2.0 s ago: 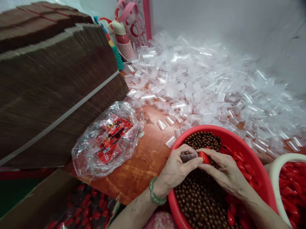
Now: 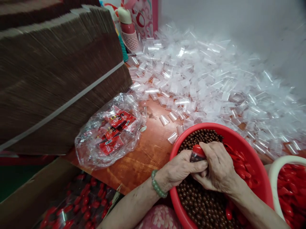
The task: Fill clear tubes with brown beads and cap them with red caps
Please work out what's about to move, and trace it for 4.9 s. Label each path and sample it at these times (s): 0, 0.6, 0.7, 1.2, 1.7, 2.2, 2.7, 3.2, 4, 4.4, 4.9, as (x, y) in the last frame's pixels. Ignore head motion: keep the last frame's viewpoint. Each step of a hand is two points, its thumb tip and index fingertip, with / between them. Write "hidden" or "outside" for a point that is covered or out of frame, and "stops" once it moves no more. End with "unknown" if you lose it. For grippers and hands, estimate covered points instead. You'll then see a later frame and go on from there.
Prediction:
clear plastic tube: (197, 158) (196, 171) (197, 173) (165, 197) hidden hidden hidden hidden hidden hidden hidden
red cap: (198, 150) (197, 158) (198, 160) (166, 184) hidden hidden hidden hidden hidden hidden hidden
clear plastic tube: (173, 137) (173, 137) (173, 137) (173, 137) (173, 137) (178, 142) (187, 150) (210, 159) (205, 153) (202, 150) (203, 151)
left hand: (213, 165)/(202, 176) (197, 145)/(206, 165) (197, 147)/(205, 165) (162, 172)/(174, 192) (123, 169)/(127, 160) (172, 135)/(172, 138) (182, 154)/(189, 146) (195, 163)/(210, 149) (195, 156)/(207, 145) (194, 155)/(207, 147) (206, 159)/(207, 141)
right hand: (194, 166)/(198, 143) (189, 177)/(193, 152) (190, 179)/(194, 154) (189, 185)/(187, 160) (202, 154)/(200, 145) (196, 148)/(197, 140) (201, 163)/(196, 147) (206, 160)/(203, 153) (212, 147)/(200, 137) (205, 156)/(197, 146) (210, 160)/(201, 145)

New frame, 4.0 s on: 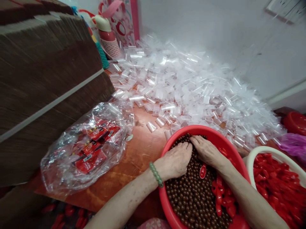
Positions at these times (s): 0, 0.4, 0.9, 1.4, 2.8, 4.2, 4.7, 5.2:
clear plastic tube: (192, 155) (190, 153) (190, 153) (189, 152) (191, 162) (186, 162) (184, 163) (184, 164)
red cap: (203, 172) (203, 172) (203, 172) (203, 172) (207, 170) (212, 161) (202, 159) (201, 166)
left hand: (183, 159)/(194, 147) (182, 159)/(193, 149) (193, 161)/(193, 144) (194, 156)/(197, 149) (198, 167)/(197, 161) (199, 163)/(196, 159) (199, 166)/(195, 158) (202, 170)/(195, 165)
right hand: (199, 148)/(188, 140) (193, 159)/(185, 149) (196, 162)/(188, 148) (195, 158)/(191, 148) (207, 167)/(203, 169) (212, 164)/(212, 149) (204, 165)/(200, 157) (205, 174)/(199, 163)

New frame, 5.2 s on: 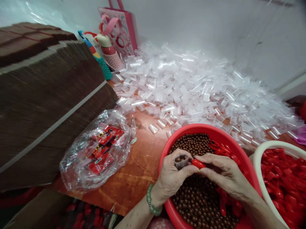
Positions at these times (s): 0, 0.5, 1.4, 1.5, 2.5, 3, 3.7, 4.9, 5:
clear plastic tube: (182, 162) (187, 169) (183, 162) (183, 163) (179, 168) (87, 216) hidden hidden hidden
red cap: (197, 164) (189, 157) (183, 155) (183, 155) (179, 157) (87, 207) hidden hidden hidden
left hand: (199, 168)/(192, 163) (203, 176)/(199, 172) (197, 166)/(198, 170) (197, 166)/(198, 172) (178, 145)/(185, 156) (90, 194)/(115, 189) (159, 146)/(165, 138) (160, 169)/(158, 159) (159, 170)/(155, 160)
right hand: (202, 171)/(195, 161) (192, 158)/(186, 151) (185, 170)/(182, 149) (186, 171)/(181, 150) (184, 171)/(176, 152) (189, 160)/(186, 146) (195, 145)/(196, 140) (204, 180)/(192, 159) (207, 176)/(195, 157)

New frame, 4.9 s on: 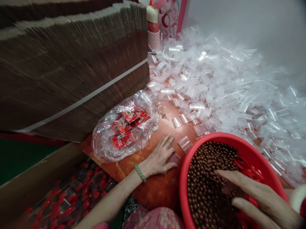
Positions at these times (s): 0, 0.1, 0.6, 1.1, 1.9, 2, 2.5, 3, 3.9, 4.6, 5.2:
clear plastic tube: hidden hidden (179, 178) (217, 185) (214, 164) (216, 164) (229, 177) (220, 160) (226, 165) (226, 167) (221, 165)
clear plastic tube: (175, 158) (173, 158) (170, 152) (167, 146) stops
left hand: (177, 164)/(175, 154) (176, 165)/(173, 154) (184, 182)/(186, 176) (222, 197)/(224, 179) (197, 170)/(219, 158) (198, 170)/(220, 158) (223, 177)/(234, 174) (226, 164)/(224, 164) (231, 170)/(229, 167) (235, 177)/(230, 171) (223, 170)/(225, 164)
right hand: (234, 199)/(222, 171) (239, 197)/(227, 170) (212, 196)/(198, 174) (218, 202)/(202, 176) (213, 156)/(208, 160) (214, 154)/(209, 160) (219, 169)/(214, 179) (236, 171)/(223, 155) (238, 172)/(233, 170) (240, 172)/(225, 160) (264, 184)/(254, 175)

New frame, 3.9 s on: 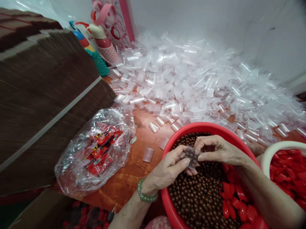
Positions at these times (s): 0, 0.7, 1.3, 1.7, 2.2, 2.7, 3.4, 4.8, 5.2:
clear plastic tube: (191, 156) (190, 158) (189, 157) (187, 155) (188, 167) (180, 164) (185, 165) (188, 169) (189, 166)
red cap: hidden hidden hidden (228, 189) (225, 171) (211, 182) (200, 174) (201, 181) (208, 167)
left hand: (193, 160)/(196, 156) (196, 166)/(197, 160) (191, 162)/(192, 155) (192, 160)/(192, 154) (201, 175)/(195, 169) (196, 173)/(190, 167) (198, 176)/(195, 164) (203, 180)/(199, 175) (199, 173)/(200, 169)
right hand: (200, 159)/(199, 158) (198, 159)/(189, 152) (230, 160)/(225, 154) (232, 186)/(221, 186) (229, 169)/(225, 166) (212, 193)/(210, 184) (202, 179)/(196, 169) (201, 187)/(199, 182) (209, 170)/(209, 163)

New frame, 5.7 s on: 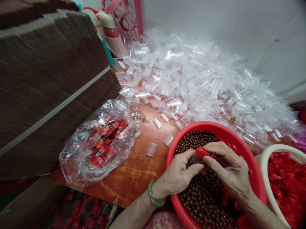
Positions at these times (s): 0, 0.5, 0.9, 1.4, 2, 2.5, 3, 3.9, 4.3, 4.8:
clear plastic tube: (196, 161) (195, 159) (197, 156) (195, 158) (196, 161) (196, 159) (193, 158) outside hidden hidden
red cap: (202, 153) (201, 151) (205, 148) (201, 150) (200, 154) (199, 152) (196, 151) outside hidden hidden
clear plastic tube: (152, 149) (152, 149) (152, 149) (152, 149) (152, 149) (152, 149) (152, 149) (152, 149) (152, 149) (181, 169)
left hand: (205, 166)/(206, 164) (204, 164)/(203, 167) (203, 161)/(201, 165) (201, 163)/(199, 166) (200, 166)/(199, 166) (201, 163)/(201, 164) (206, 161)/(204, 161) outside (153, 152)/(151, 147) (183, 170)/(185, 163)
right hand: (206, 158)/(205, 151) (205, 155)/(206, 156) (207, 152)/(206, 144) (203, 155)/(202, 149) (204, 160)/(202, 156) (196, 171)/(197, 148) (191, 166)/(193, 143) (195, 168)/(192, 152) (199, 153)/(196, 146) (201, 177)/(189, 164)

